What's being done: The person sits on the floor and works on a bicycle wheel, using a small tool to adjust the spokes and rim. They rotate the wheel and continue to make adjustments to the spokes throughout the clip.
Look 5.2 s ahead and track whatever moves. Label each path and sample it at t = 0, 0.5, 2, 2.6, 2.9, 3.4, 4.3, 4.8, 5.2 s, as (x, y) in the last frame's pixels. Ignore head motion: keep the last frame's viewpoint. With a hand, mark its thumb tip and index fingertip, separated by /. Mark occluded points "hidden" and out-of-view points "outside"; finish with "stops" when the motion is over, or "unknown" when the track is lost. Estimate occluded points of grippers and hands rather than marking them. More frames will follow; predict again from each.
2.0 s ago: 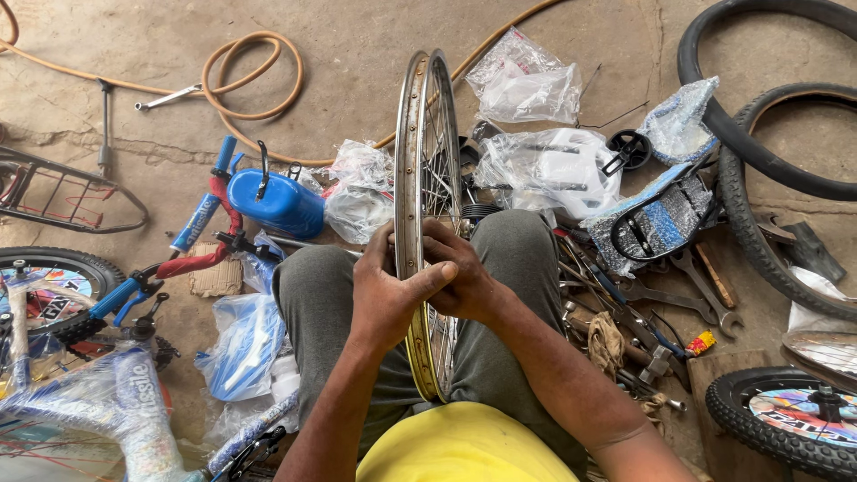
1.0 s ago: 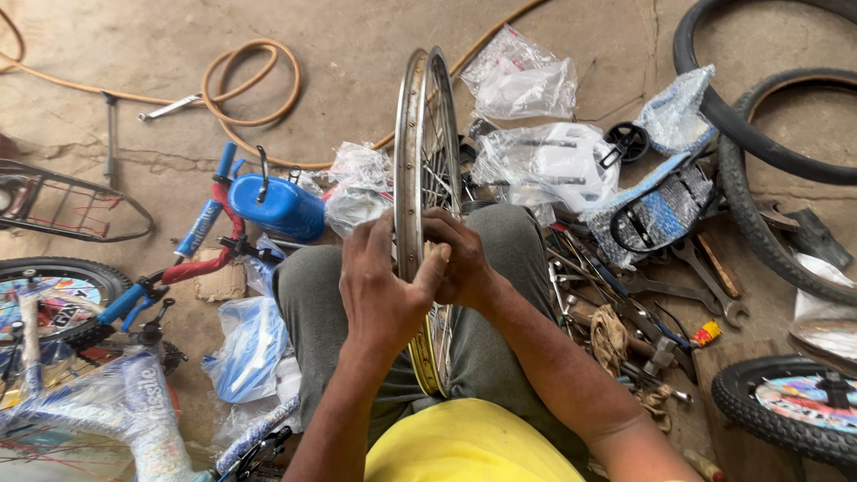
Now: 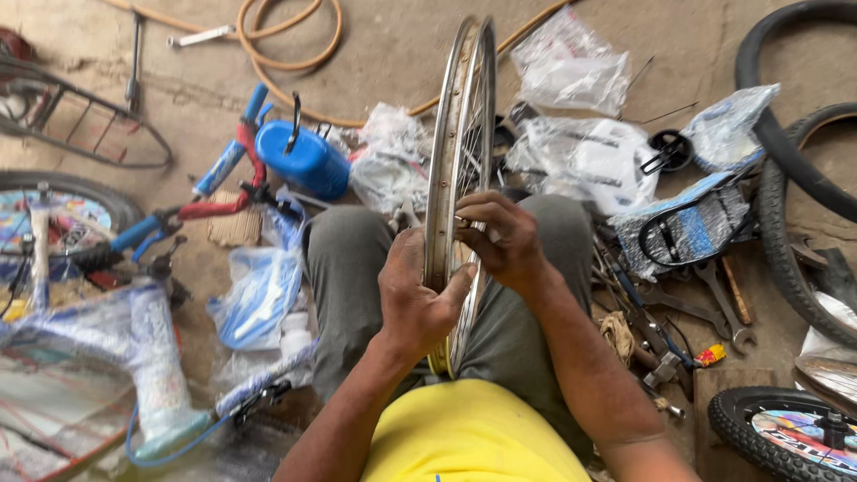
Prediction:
left hand: (473, 265)/(446, 227) (493, 271)/(433, 192) (500, 253)/(451, 177) (494, 244)/(444, 173) (494, 238)/(433, 162) (507, 251)/(451, 169) (498, 238)/(452, 165) (509, 232)/(452, 153) (513, 233)/(457, 158)
right hand: (452, 230)/(456, 216) (470, 212)/(456, 195) (471, 243)/(452, 207) (469, 234)/(461, 223) (448, 221)/(451, 185) (477, 223)/(476, 204) (471, 228)/(471, 191) (495, 232)/(467, 205) (470, 233)/(469, 193)

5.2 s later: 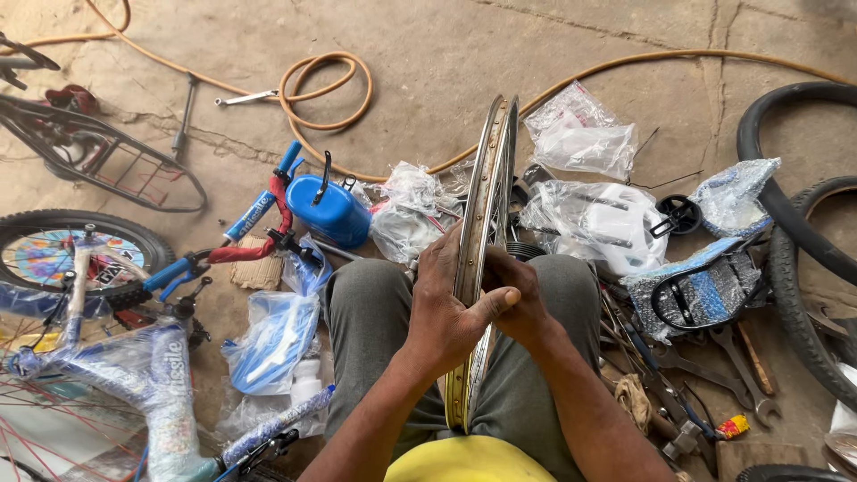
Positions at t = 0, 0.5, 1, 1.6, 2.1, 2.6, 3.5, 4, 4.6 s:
small metal spoke key: hidden hidden hidden hidden hidden (470, 291) (486, 265) (495, 251) hidden
left hand: (515, 298)/(463, 225) (519, 301)/(467, 228) (435, 289)/(450, 239) (443, 280)/(448, 257) (486, 283)/(462, 251) (450, 251)/(449, 238) (444, 253)/(447, 244) (478, 271)/(465, 253) (486, 298)/(443, 246)
right hand: (475, 294)/(475, 255) (486, 253)/(467, 245) (491, 283)/(481, 258) (503, 287)/(471, 258) (477, 282)/(482, 276) (470, 301)/(466, 284) (440, 300)/(455, 293) (502, 263)/(503, 259) (476, 272)/(458, 257)

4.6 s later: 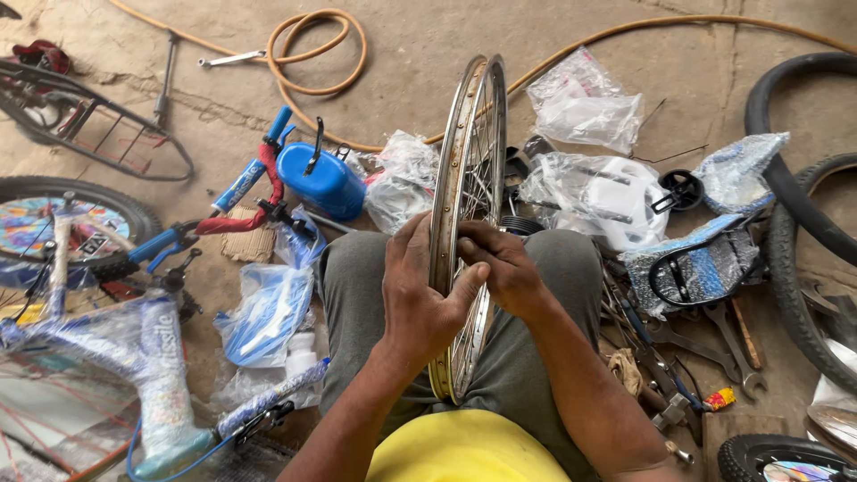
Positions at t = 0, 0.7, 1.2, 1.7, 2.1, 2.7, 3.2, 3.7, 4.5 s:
chrome spoked bicycle wheel: (467, 228) (476, 227) (496, 229) (494, 229) (492, 230) stops
left hand: (480, 271)/(435, 217) (508, 284)/(461, 214) (532, 296)/(483, 221) (533, 297)/(489, 226) (533, 300)/(485, 226) (528, 291)/(483, 224) (489, 305)/(455, 250) (506, 284)/(456, 214) (528, 304)/(470, 227)
right hand: (470, 245)/(451, 229) (450, 279)/(460, 256) (475, 267)/(479, 247) (498, 260)/(505, 251) (501, 280)/(488, 266) (509, 279)/(480, 250) (474, 268)/(476, 253) (487, 256)/(484, 228) (470, 258)/(480, 249)

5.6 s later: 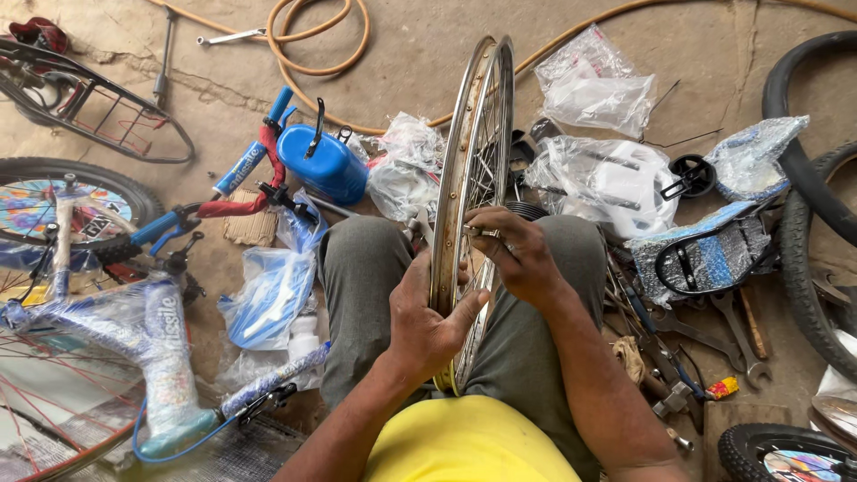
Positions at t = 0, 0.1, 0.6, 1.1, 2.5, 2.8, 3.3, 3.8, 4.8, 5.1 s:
chrome spoked bicycle wheel: (470, 214) (473, 212) (474, 215) (478, 219) (490, 215) (490, 215) (489, 215) (487, 218) (483, 211) (495, 213)
small metal spoke key: (481, 232) (480, 235) hidden hidden (507, 249) hidden hidden hidden (500, 247) (501, 248)
left hand: (487, 292)/(454, 251) (485, 288)/(443, 240) (491, 257)/(444, 198) (509, 272)/(460, 206) (525, 281)/(476, 209) (524, 279)/(478, 210) (525, 283)/(478, 207) (518, 280)/(473, 203) (523, 280)/(469, 203) (532, 280)/(483, 203)
right hand: (476, 242)/(473, 228) (477, 244)/(473, 229) (475, 229)/(464, 213) (483, 232)/(459, 213) (481, 231)/(497, 231) (495, 247)/(499, 233) (497, 269)/(485, 218) (499, 280)/(496, 255) (469, 255)/(477, 219) (482, 258)/(481, 248)

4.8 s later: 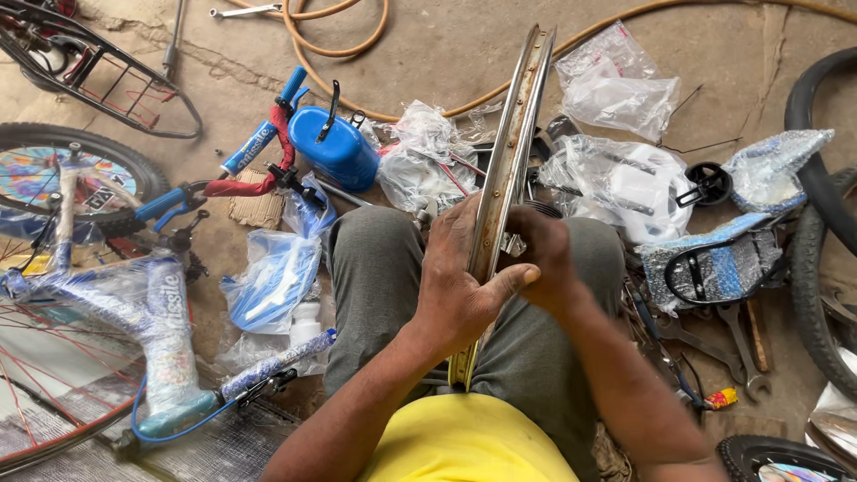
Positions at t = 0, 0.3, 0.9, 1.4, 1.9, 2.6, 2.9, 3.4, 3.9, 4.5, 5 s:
chrome spoked bicycle wheel: (499, 208) (510, 210) (504, 207) (503, 199) (522, 206) (518, 206) (510, 209) (504, 208) (501, 215) (517, 211) (522, 203)
small metal spoke key: (513, 245) (514, 246) (515, 247) hidden hidden hidden hidden (513, 233) hidden hidden (532, 238)
left hand: (536, 281)/(486, 198) (545, 281)/(501, 198) (517, 290)/(488, 230) (526, 250)/(486, 174) (558, 280)/(512, 192) (562, 279)/(513, 192) (539, 240)/(513, 195) (516, 256)/(483, 192) (491, 229)/(492, 194) (550, 237)/(518, 173) (530, 250)/(515, 178)
right hand: (480, 251)/(490, 215) (492, 254)/(491, 244) (506, 256)/(508, 238) (516, 227)/(507, 205) (530, 256)/(504, 227) (510, 225)/(516, 223) (506, 236)/(508, 232) (510, 251)/(503, 225) (508, 236)/(497, 206) (526, 228)/(523, 195) (519, 244)/(521, 237)

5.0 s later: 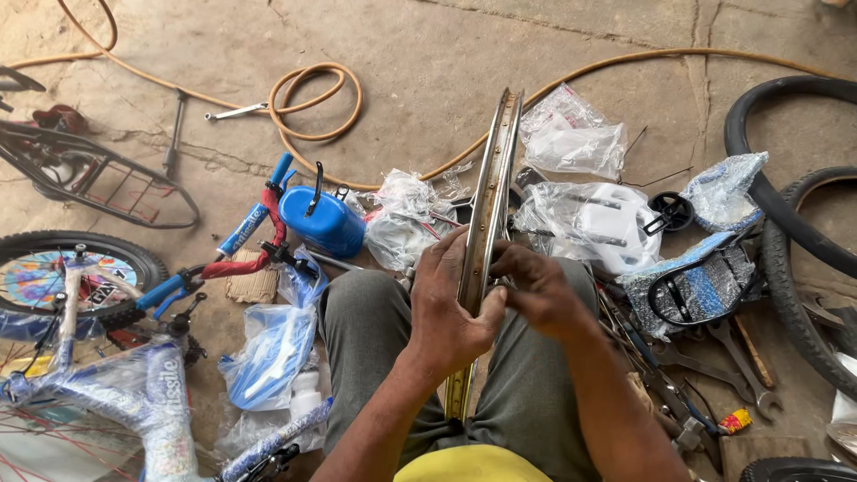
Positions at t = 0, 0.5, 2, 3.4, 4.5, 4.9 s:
left hand: (497, 293)/(472, 231) (524, 292)/(483, 230) (528, 294)/(487, 230) (485, 275)/(479, 241) (509, 284)/(458, 214) (522, 292)/(456, 221)
right hand: (490, 289)/(491, 283) (461, 285)/(466, 271) (528, 288)/(496, 250) (456, 289)/(454, 276) (493, 253)/(479, 232) (502, 275)/(471, 236)

